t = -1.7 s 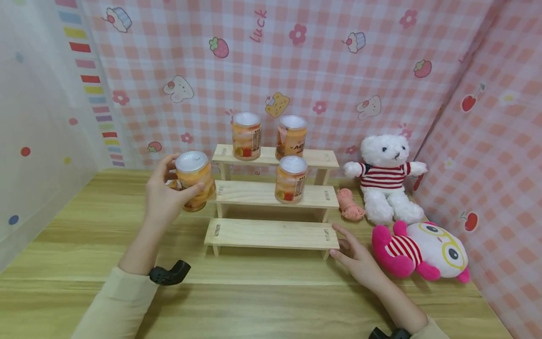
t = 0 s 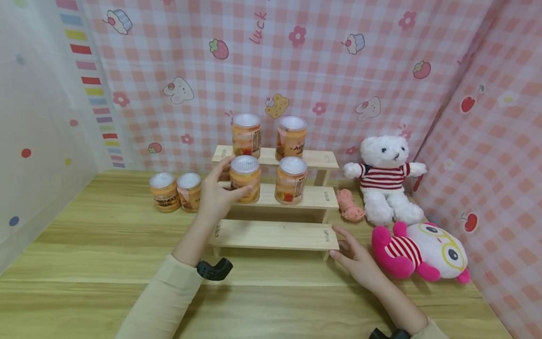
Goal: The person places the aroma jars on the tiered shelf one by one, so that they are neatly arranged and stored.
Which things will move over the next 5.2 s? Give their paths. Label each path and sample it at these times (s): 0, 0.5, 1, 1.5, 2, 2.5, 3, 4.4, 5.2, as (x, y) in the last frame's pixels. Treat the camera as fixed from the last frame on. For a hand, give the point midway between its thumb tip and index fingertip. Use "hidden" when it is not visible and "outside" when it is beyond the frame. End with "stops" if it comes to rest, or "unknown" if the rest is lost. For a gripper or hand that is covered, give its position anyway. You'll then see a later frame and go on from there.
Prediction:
orange aroma jar with silver lid: (165, 192) (165, 192) (165, 192) (165, 192) (165, 192) (165, 192) (165, 192) (165, 193) (154, 177)
left hand: (243, 170) (243, 169) (222, 160) (188, 154) (170, 157) (161, 165) (157, 176) (164, 185) (154, 169)

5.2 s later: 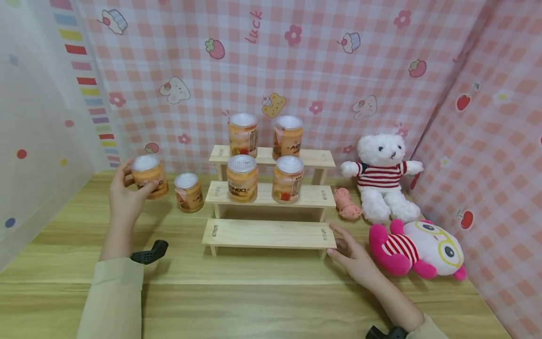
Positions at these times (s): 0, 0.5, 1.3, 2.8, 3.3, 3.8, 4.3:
orange aroma jar with silver lid: (150, 177) (151, 162) (178, 156) (266, 196) (282, 208) (290, 215) (292, 219)
left hand: (150, 169) (152, 154) (175, 147) (263, 189) (280, 202) (287, 209) (289, 213)

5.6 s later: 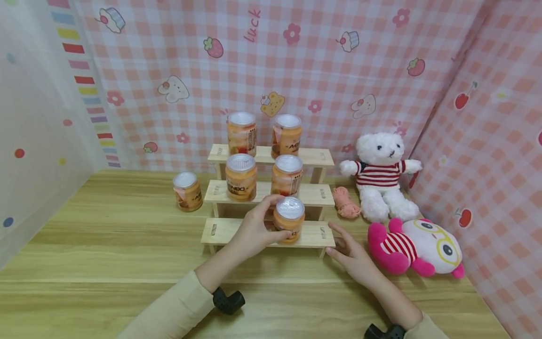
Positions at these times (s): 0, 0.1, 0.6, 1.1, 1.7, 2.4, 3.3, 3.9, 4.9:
left hand: (286, 213) (286, 213) (276, 199) (239, 172) (199, 155) (185, 164) (187, 180) (189, 183) (187, 178)

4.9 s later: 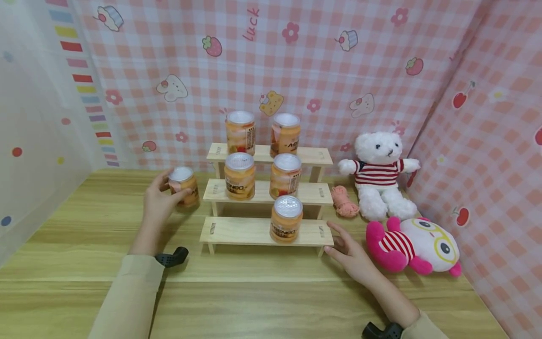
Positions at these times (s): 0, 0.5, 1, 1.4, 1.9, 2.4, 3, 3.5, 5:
orange aroma jar with silver lid: (184, 187) (180, 180) (177, 173) (178, 168) (186, 164) (203, 173) (219, 190) (225, 201) (234, 218)
left hand: (186, 177) (181, 170) (178, 163) (177, 158) (183, 154) (201, 164) (217, 180) (222, 193) (235, 211)

